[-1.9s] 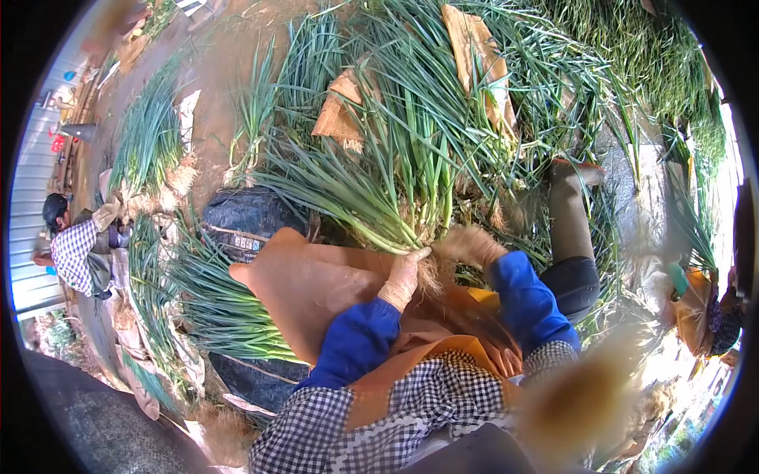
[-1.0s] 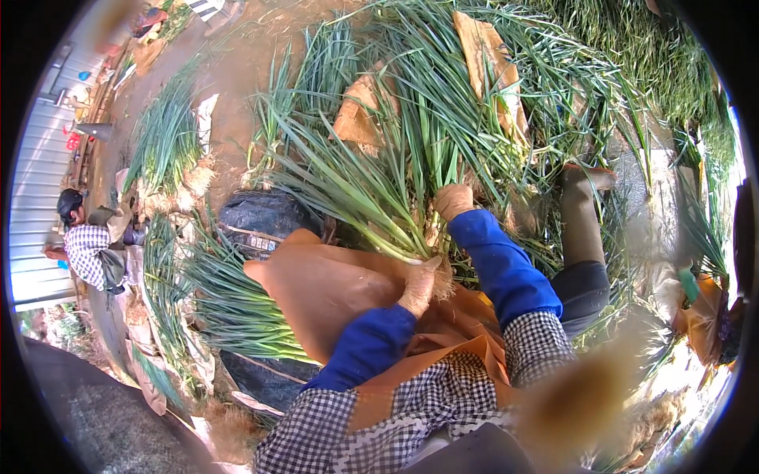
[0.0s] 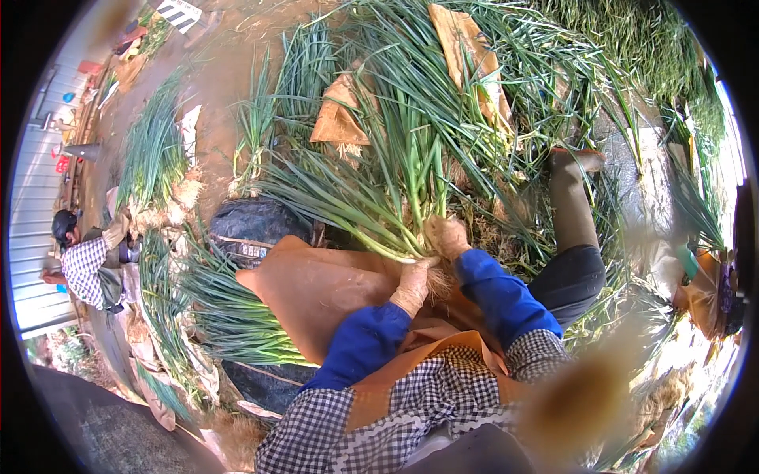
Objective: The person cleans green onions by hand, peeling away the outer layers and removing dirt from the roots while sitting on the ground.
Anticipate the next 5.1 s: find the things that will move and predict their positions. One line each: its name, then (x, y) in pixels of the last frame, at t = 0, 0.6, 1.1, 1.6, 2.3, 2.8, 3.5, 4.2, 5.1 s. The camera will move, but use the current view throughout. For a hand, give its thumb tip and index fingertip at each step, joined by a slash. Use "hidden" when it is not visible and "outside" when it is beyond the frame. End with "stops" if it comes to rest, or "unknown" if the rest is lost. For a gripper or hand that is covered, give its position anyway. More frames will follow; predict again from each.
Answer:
left hand: (436, 257)/(432, 250) (436, 251)/(432, 245) (408, 244)/(416, 239) (420, 244)/(425, 238) (423, 244)/(425, 235) (425, 250)/(428, 246) (412, 242)/(420, 237) (420, 242)/(421, 235) (417, 251)/(419, 243)
right hand: (430, 230)/(431, 227) (453, 222)/(452, 219) (442, 195)/(420, 200) (464, 252)/(475, 245) (451, 245)/(456, 232) (449, 303)/(443, 307) (433, 200)/(432, 206) (432, 232)/(443, 232) (439, 192)/(428, 204)

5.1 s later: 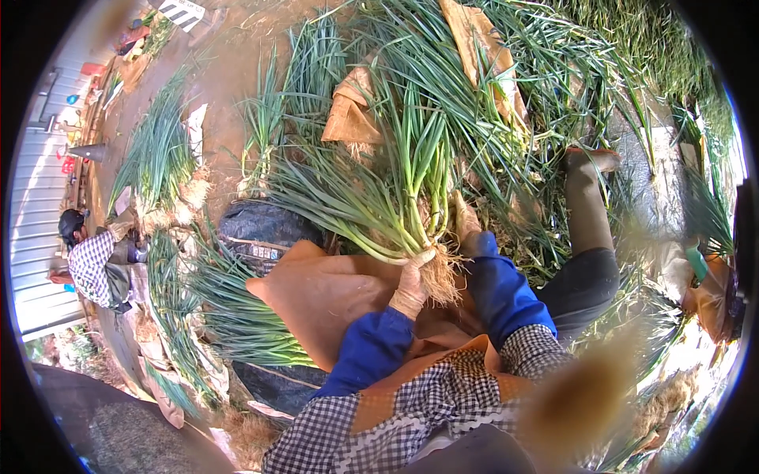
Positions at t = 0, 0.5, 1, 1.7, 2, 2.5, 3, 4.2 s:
right hand: (454, 192)/(443, 205) (422, 204)/(422, 204) (517, 247)/(518, 256) (473, 226)/(471, 217) (436, 200)/(433, 190) (487, 262)/(482, 259) (438, 230)/(440, 223) (454, 210)/(450, 206)

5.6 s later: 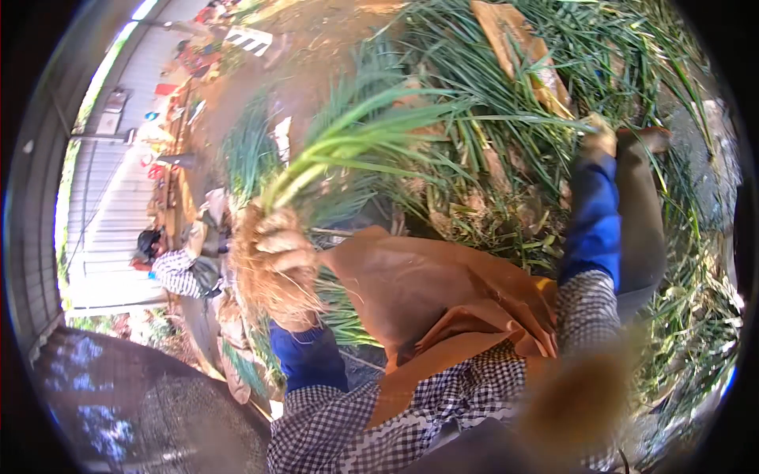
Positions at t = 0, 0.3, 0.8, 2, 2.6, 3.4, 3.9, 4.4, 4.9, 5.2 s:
large bunch of green onions: (320, 154) (300, 162) (250, 201) (334, 310) hidden hidden hidden hidden hidden hidden
small bunch of green onions: hidden hidden hidden hidden (473, 178) (471, 181) (480, 180) (474, 178) (447, 164) (368, 169)
left hand: (268, 212)/(280, 213) (239, 219)/(248, 214) (185, 249)/(187, 240) (333, 340)/(323, 340) (479, 214)/(483, 208) (482, 228)/(483, 224) (489, 227)/(488, 217) (482, 224)/(487, 222) (449, 220)/(456, 233) (400, 214)/(402, 208)
right hand: (527, 130)/(518, 128) (410, 184)/(404, 155) (465, 162)/(454, 156) (421, 212)/(418, 196) (484, 187)/(479, 184) (526, 227)/(540, 225) (494, 197)/(494, 197) (562, 226)/(560, 226) (488, 217)/(492, 219) (475, 190)/(483, 193)

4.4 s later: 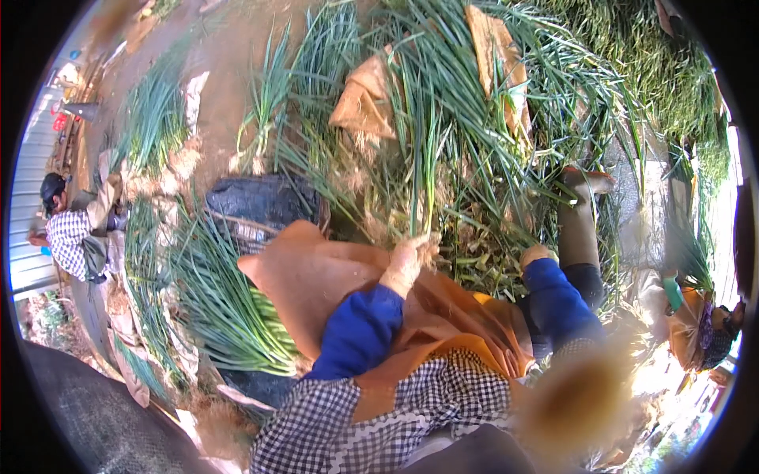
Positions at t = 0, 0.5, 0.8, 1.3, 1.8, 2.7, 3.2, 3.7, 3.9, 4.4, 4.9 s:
small bunch of green onions: (423, 184) (422, 172) (320, 156) (322, 191) (374, 197) (377, 190) (373, 194) (364, 192) (362, 203) (349, 171) (268, 188)
tan woven sack: (365, 100) (365, 100) (365, 100) (365, 100) (365, 100) (365, 100) (365, 100) (365, 100) (365, 100) (365, 100) (407, 56)
left hand: (424, 234)/(430, 231) (413, 236)/(419, 252) (352, 219)/(356, 213) (384, 213)/(386, 208) (422, 238)/(425, 233) (410, 224)/(415, 214) (405, 221)/(408, 209) (401, 212)/(404, 199) (404, 222)/(405, 212) (371, 211)/(371, 208) (297, 196)/(294, 194)
right hand: (498, 243)/(494, 242) (422, 222)/(424, 224) (414, 192)/(420, 196) (453, 163)/(446, 161) (442, 234)/(440, 226) (458, 170)/(462, 161) (459, 213)/(464, 199) (494, 271)/(492, 268) (465, 230)/(463, 226) (451, 193)/(458, 190) (430, 81)/(428, 75)

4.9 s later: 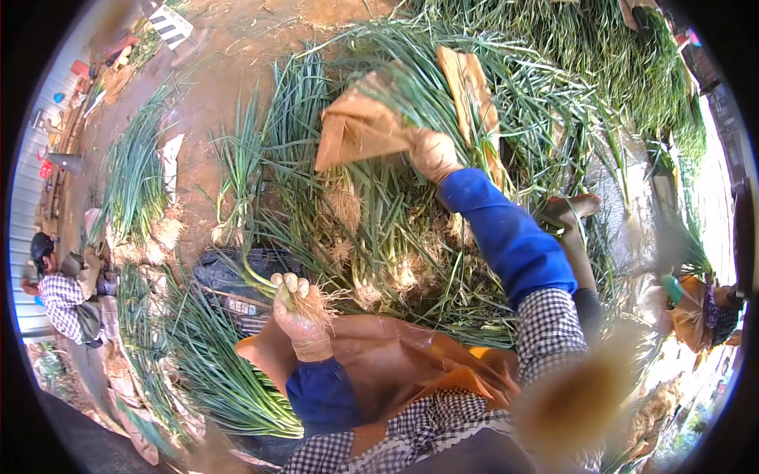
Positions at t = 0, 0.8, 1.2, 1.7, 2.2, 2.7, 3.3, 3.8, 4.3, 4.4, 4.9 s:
small bunch of green onions: (255, 276) (259, 270) (280, 263) (349, 249) (356, 269) (364, 268) (358, 278) (331, 274) (344, 272) (334, 271) (342, 280)
tan woven sack: (379, 118) (554, 13) (585, 145) (544, 163) stops
left hand: (285, 282)/(282, 279) (298, 271)/(295, 263) (317, 271)/(317, 264) (411, 277)/(408, 273) (439, 296)/(438, 293) (403, 290)/(408, 283) (391, 287)/(400, 290) (371, 298)/(377, 283) (411, 298)/(412, 295) (401, 295)/(399, 290) (419, 313)/(421, 313)
right hand: (406, 140)/(403, 132) (542, 90)/(540, 88) (541, 171)/(538, 170) (466, 196)/(462, 190) (420, 248)/(427, 242) (475, 267)/(477, 261) (472, 312)/(470, 313) (403, 242)/(416, 242) (445, 282)/(441, 287) (471, 286)/(467, 292) (394, 249)/(399, 247)

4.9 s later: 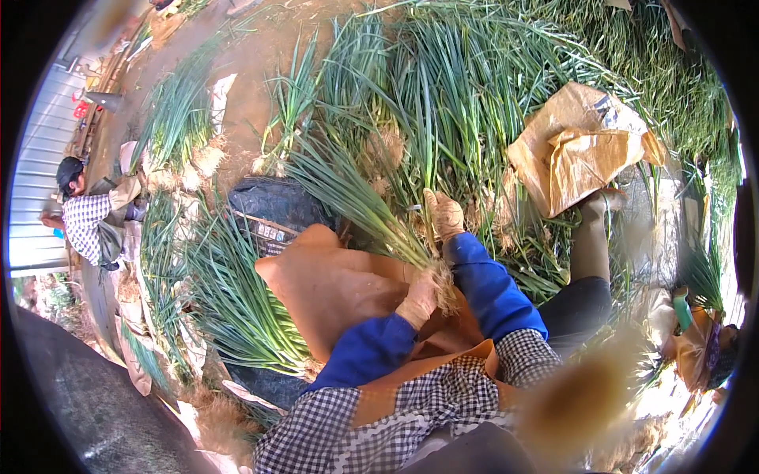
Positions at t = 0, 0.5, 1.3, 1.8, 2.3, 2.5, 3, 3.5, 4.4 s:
small bunch of green onions: (374, 217) (376, 217) (362, 199) (353, 205) (387, 209) (387, 211) (382, 209) (382, 215) (390, 212)
left hand: (442, 261)/(444, 261) (416, 251)/(422, 252) (409, 240)/(416, 238) (405, 240)/(403, 226) (444, 242)/(442, 239) (439, 247)/(438, 243) (440, 252)/(436, 246) (430, 246)/(429, 244) (433, 251)/(431, 241)
right hand: (428, 197)/(432, 197) (450, 224)/(443, 235) (447, 165)/(457, 166) (479, 225)/(484, 218) (460, 203)/(457, 198) (480, 252)/(481, 243) (442, 213)/(442, 204) (513, 278)/(516, 272) (449, 235)/(450, 227)

